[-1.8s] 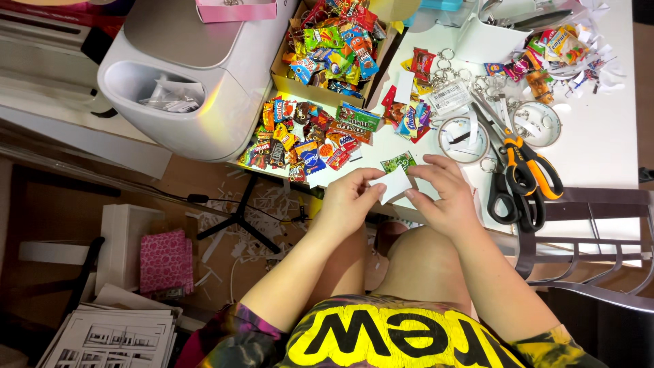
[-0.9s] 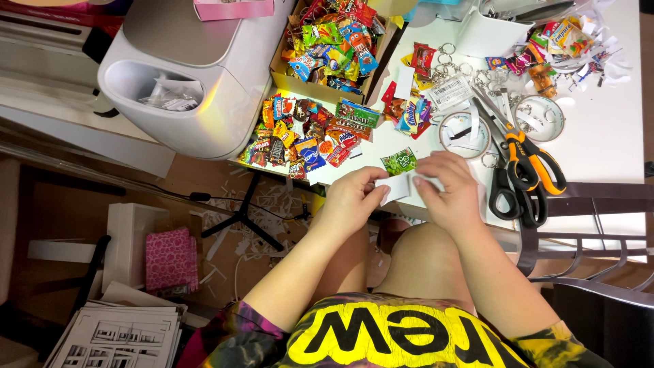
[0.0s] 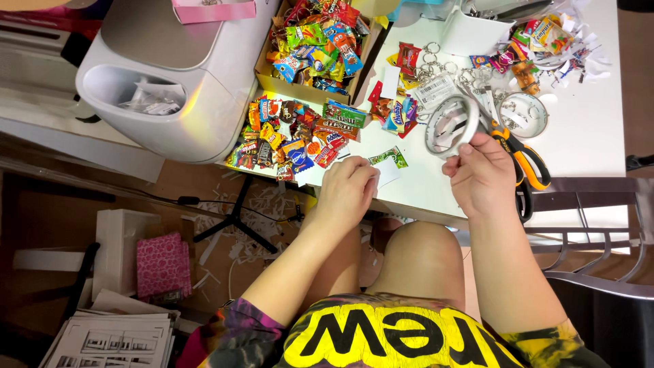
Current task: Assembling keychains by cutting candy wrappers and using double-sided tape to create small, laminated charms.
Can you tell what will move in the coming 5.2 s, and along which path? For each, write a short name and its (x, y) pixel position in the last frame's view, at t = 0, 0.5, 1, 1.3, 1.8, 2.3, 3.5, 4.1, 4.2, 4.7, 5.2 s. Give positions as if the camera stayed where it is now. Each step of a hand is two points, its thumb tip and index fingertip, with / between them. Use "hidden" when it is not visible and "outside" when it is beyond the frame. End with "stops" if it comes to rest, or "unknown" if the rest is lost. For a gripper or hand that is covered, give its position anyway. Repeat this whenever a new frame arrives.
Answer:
green candy wrapper cutout with white back: (386, 173) (382, 174) (382, 174) (382, 174) (382, 174) (382, 174) (391, 166) (411, 153) (408, 155) (402, 159) (399, 160)
green candy wrapper cutout: (388, 157) (388, 157) (388, 157) (388, 157) (388, 157) (388, 157) (367, 162) (372, 155) stops
roll of white double-sided tape: (452, 125) (429, 163) (444, 177) (456, 156) (428, 149) (456, 149) stops
left hand: (372, 179)/(374, 173) (402, 202)/(404, 188) (396, 208)/(394, 207) (373, 208)/(373, 198) (367, 206)/(376, 191) (364, 213)/(376, 193) (372, 171)/(372, 163) (364, 160)/(372, 153) (365, 163)/(372, 154) (361, 166)/(370, 153) (358, 169)/(368, 154)
right hand: (459, 147)/(464, 138) (420, 196)/(424, 186) (412, 198)/(416, 185) (414, 186)/(422, 176) (401, 181)/(408, 167) (416, 170)/(425, 159) (413, 153)/(421, 143) (422, 163)/(425, 151) (421, 164)/(424, 152) (414, 165)/(411, 151) (409, 168)/(408, 154)

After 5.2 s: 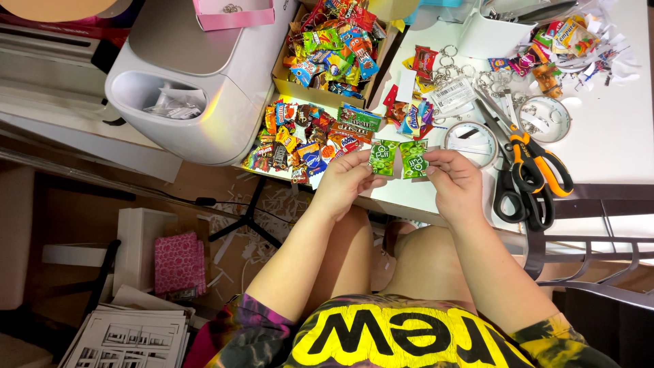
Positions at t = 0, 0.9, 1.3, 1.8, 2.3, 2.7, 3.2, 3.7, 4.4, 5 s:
green candy wrapper cutout with white back: (414, 159) (412, 158) (413, 159) (409, 160) (420, 170) (408, 182) (405, 181) (406, 185) (383, 161) (416, 121)
green candy wrapper cutout: (383, 157) (380, 158) (376, 162) (378, 161) (393, 173) (396, 180) (391, 176) (392, 177) (381, 156) (412, 120)
blue and yellow Chubby wrapper cutout: (412, 120) (412, 120) (412, 120) (412, 120) (412, 120) (412, 120) (412, 120) (411, 117) (393, 174) (389, 190)
left hand: (372, 169)/(382, 153) (378, 168)/(379, 151) (372, 168)/(367, 158) (372, 169)/(370, 156) (382, 175)/(383, 157) (385, 175)/(390, 165) (391, 183)/(390, 160) (391, 185)/(393, 162) (371, 163)/(365, 146) (400, 199)/(400, 178)
right hand: (424, 168)/(422, 154) (418, 168)/(423, 153) (421, 167)/(431, 149) (418, 168)/(425, 160) (428, 165)/(442, 145) (406, 174)/(411, 159) (406, 148)/(410, 138) (408, 132)/(411, 130) (401, 186)/(403, 186) (433, 127)/(440, 108)

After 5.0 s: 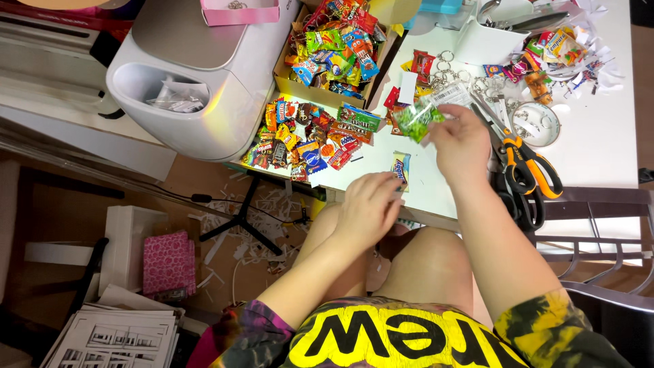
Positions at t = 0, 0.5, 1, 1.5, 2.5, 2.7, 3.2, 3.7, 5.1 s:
roll of white double-sided tape: (467, 146) (466, 145) (476, 138) (463, 161) (484, 182) (492, 194) (464, 187) (467, 190) (478, 180)
Chubby wrapper cutout with white back: (401, 169) (404, 178) (404, 171) (401, 165) (399, 193) (400, 185) (407, 195) (408, 196) (411, 191)
left hand: (400, 198)/(400, 177) (399, 197)/(397, 192) (397, 190)/(390, 191) (382, 175)/(377, 166) (387, 188)/(387, 179) (386, 187)/(386, 176) (393, 199)/(398, 188) (395, 202)/(400, 191) (384, 195)/(386, 194)
right hand: (433, 129)/(440, 111) (449, 162)/(459, 154) (464, 160)/(468, 158) (456, 179)/(462, 167) (437, 191)/(451, 184) (433, 199)/(449, 195) (417, 194)/(429, 190) (414, 197)/(425, 193) (444, 182)/(447, 164)

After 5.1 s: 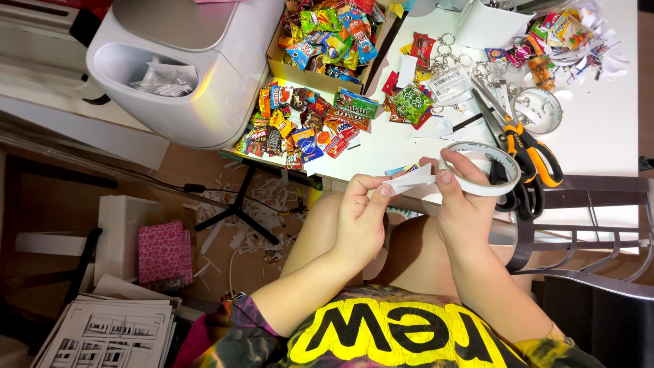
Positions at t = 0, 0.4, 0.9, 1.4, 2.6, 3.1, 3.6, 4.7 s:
roll of white double-sided tape: (480, 169) (485, 168) (489, 165) (499, 163) (468, 174) (462, 175) (449, 184) (460, 182)
Chubby wrapper cutout with white back: (411, 180) (414, 182) (415, 186) (415, 188) (407, 196) (404, 191) (403, 196) (389, 195)
left hand: (383, 184)/(385, 184) (387, 185)/(389, 184) (389, 187)/(391, 185) (387, 187)/(389, 183) (380, 195)/(382, 165) (398, 193)/(397, 191) (395, 195)/(397, 195) (388, 191)/(365, 152)
right hand: (445, 170)/(448, 152) (444, 167)/(445, 157) (439, 165)/(445, 158) (441, 168)/(453, 163) (425, 189)/(428, 174) (413, 192)/(412, 178) (412, 197)/(409, 186) (437, 195)/(439, 179)

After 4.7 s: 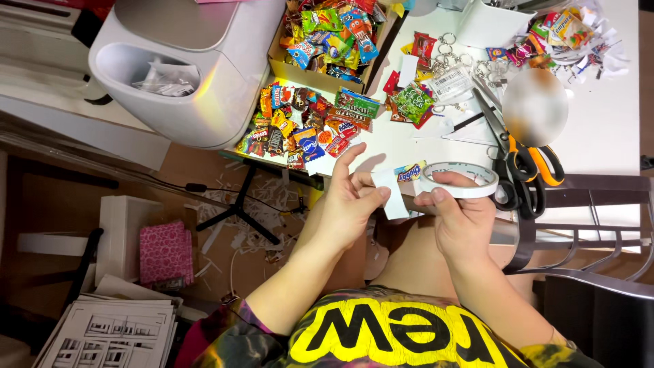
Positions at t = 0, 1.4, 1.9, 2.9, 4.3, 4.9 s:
roll of white double-sided tape: (460, 180) (467, 177) (465, 175) (465, 179) (466, 181) (496, 178)
Chubby wrapper cutout with white back: (389, 193) (408, 180) (408, 184) (407, 187) (405, 190) (412, 184)
left hand: (388, 190)/(365, 150) (394, 190)/(396, 178) (393, 195)/(399, 182) (391, 193)/(398, 185) (389, 191)/(395, 192) (383, 189)/(387, 190)
right hand: (437, 194)/(438, 178) (417, 178)/(435, 174) (421, 182)/(437, 174) (421, 184)/(435, 178) (419, 189)/(430, 182) (450, 182)/(451, 164)

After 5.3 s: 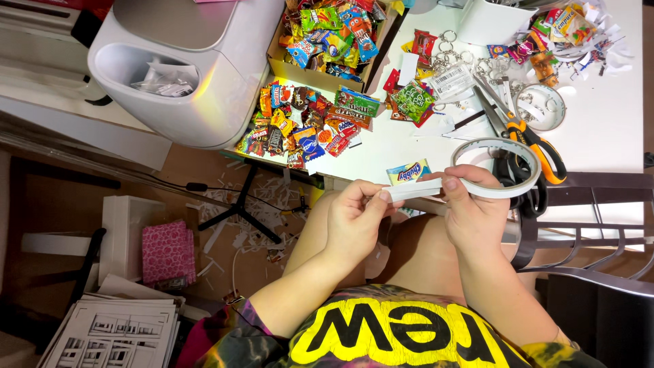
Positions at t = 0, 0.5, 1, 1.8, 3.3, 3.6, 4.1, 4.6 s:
roll of white double-sided tape: (496, 168) (509, 166) (515, 182) (464, 171) (480, 198) (530, 176) (465, 180) (475, 182)
Chubby wrapper cutout with white back: (413, 190) (418, 195) (424, 208) (404, 200) (396, 213) (368, 197) (402, 205) (400, 191)
left hand: (386, 192)/(391, 193) (393, 197)/(395, 193) (410, 209)/(402, 212) (401, 204)/(393, 187) (390, 202)/(395, 201) (362, 182)/(368, 179) (390, 211)/(393, 168) (380, 199)/(382, 175)
right hand: (451, 176)/(449, 171) (449, 179)/(462, 178) (444, 188)/(460, 186) (418, 196)/(421, 185) (429, 228)/(417, 209) (486, 194)/(480, 174) (408, 205)/(421, 183) (420, 194)/(438, 179)

